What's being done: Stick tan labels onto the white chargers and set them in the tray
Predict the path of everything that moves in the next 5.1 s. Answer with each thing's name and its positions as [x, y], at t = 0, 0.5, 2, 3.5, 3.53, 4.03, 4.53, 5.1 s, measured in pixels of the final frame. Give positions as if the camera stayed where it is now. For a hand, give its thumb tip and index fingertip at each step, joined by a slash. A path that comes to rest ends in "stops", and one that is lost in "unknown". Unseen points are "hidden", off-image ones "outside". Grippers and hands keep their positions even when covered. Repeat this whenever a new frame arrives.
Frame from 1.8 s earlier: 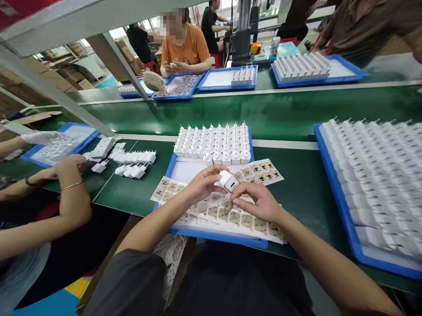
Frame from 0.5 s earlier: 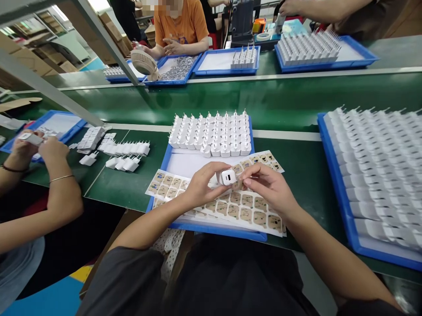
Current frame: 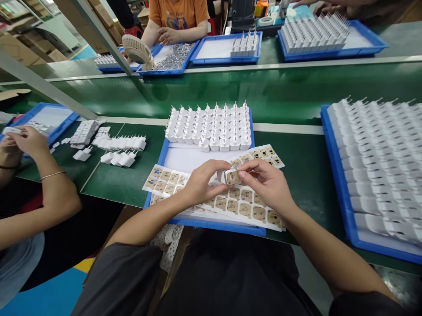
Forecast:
white charger: [228, 176] [227, 176] [228, 178] [229, 183] [229, 183] [227, 181] [229, 181] [209, 150]
tan label: [233, 177] [233, 177] [233, 179] [231, 187] [230, 187] [229, 181] [232, 181] [198, 243]
left hand: [230, 184]/[231, 168] [229, 185]/[231, 168] [229, 184]/[233, 171] [234, 187]/[232, 182] [234, 186]/[232, 183] [232, 185]/[227, 177] [233, 186]/[232, 175] [216, 157]/[207, 144]
right hand: [239, 173]/[239, 171] [240, 173]/[238, 171] [237, 173]/[238, 173] [236, 180]/[234, 177] [236, 180]/[234, 177] [233, 186]/[229, 172] [239, 174]/[237, 173] [202, 240]/[196, 242]

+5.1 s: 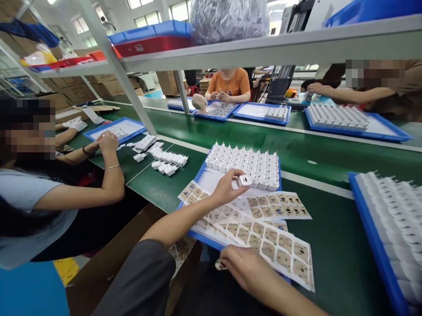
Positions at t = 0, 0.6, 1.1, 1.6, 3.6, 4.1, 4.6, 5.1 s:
white charger: [244, 181] [230, 172] [187, 159] [173, 173] hidden [166, 177] stops
left hand: [249, 188]/[243, 176] [240, 176]/[234, 166] [189, 163]/[188, 155] [174, 176]/[173, 171] [175, 164]/[171, 158] [243, 205]/[243, 195] [241, 204]/[243, 194] [245, 196]/[243, 199]

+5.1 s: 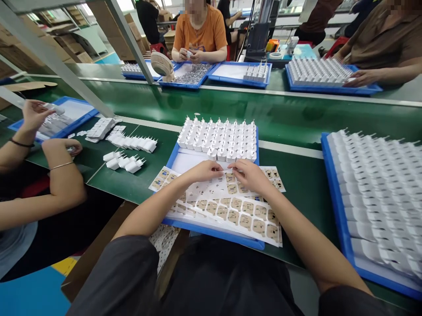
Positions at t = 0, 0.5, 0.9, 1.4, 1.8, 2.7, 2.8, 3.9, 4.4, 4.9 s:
white charger: [212, 153] [212, 153] [212, 153] [209, 153] [235, 176] [234, 177] [234, 174] [235, 180] stops
tan label: [229, 176] [231, 177] [234, 175] [231, 189] [238, 205] [242, 192] [243, 186] [249, 176] [246, 178] [241, 179]
left hand: [224, 174]/[223, 176] [226, 174]/[222, 178] [218, 173]/[215, 174] [212, 159]/[211, 145] [235, 183]/[233, 165] [239, 187]/[241, 163] [237, 183]/[238, 168] [234, 188]/[239, 174] [237, 187]/[240, 172] [238, 188]/[243, 171]
right hand: [234, 170]/[228, 168] [230, 176]/[227, 176] [238, 170]/[237, 170] [238, 183]/[236, 184] [242, 201]/[240, 200] [247, 185]/[245, 185] [248, 181]/[247, 180] [256, 175]/[256, 175] [252, 179]/[253, 176] [247, 179]/[250, 175]

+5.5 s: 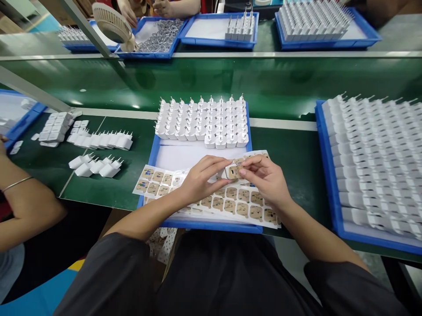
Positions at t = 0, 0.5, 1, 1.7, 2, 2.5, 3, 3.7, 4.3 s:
white charger: [229, 172] [229, 172] [229, 172] [230, 173] [230, 173] [230, 174] [234, 177] [233, 181] [233, 177]
tan label: [233, 172] [232, 172] [232, 172] [233, 173] [234, 175] [232, 175] [237, 177] [234, 181] [235, 177]
left hand: [231, 182]/[237, 161] [231, 182]/[237, 161] [230, 181]/[237, 162] [229, 179]/[237, 162] [229, 180]/[236, 168] [231, 181]/[235, 169] [234, 184]/[236, 174] [233, 188]/[233, 178] [231, 184]/[234, 174]
right hand: [240, 171]/[243, 167] [239, 171]/[242, 166] [239, 171]/[241, 167] [237, 170]/[239, 166] [237, 169]/[238, 166] [236, 169]/[237, 163] [230, 181]/[235, 170] [239, 175]/[236, 172] [242, 171]/[238, 166]

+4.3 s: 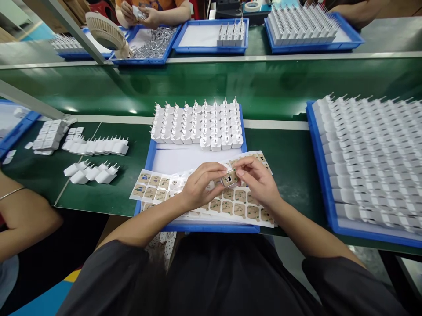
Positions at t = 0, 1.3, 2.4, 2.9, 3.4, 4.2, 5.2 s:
white charger: [228, 178] [193, 145] [119, 176] stops
white charger: [206, 144] [206, 144] [206, 144] [206, 144] [206, 144] [206, 144] [202, 153]
sheet of tan labels: [229, 171] [229, 171] [229, 171] [219, 171] [209, 178] [208, 176] [220, 169]
left hand: [227, 186]/[228, 175] [197, 147]/[191, 125] [149, 169]/[151, 161] [209, 179]/[207, 166] [207, 182]/[201, 181] [197, 176]/[195, 174] [202, 161]/[201, 150]
right hand: [236, 172]/[232, 167] [152, 247]/[152, 242] unknown

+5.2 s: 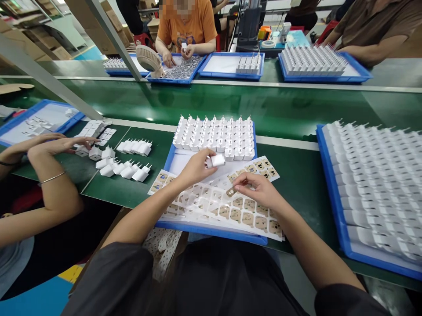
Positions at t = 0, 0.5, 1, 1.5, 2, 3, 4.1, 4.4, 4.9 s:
white charger: [217, 161] [228, 180] [226, 181] [228, 184] [228, 184] [228, 184] [228, 184] [226, 182] [229, 189]
tan label: [231, 191] [233, 203] [232, 203] [233, 184] [232, 184] [231, 185] [230, 185] [228, 182] [230, 192]
left hand: [216, 168]/[216, 158] [233, 192]/[236, 172] [231, 193]/[234, 173] [232, 192]/[235, 176] [233, 192]/[235, 176] [231, 190]/[235, 177] [229, 188]/[233, 177] [230, 188]/[229, 175] [232, 192]/[232, 185]
right hand: [235, 187]/[234, 187] [236, 199]/[235, 197] [234, 199]/[235, 198] [239, 181]/[239, 180] [237, 183]/[238, 180] [236, 182]/[237, 180] [235, 180]/[235, 177] [231, 189]/[230, 176] [231, 187]/[234, 183]

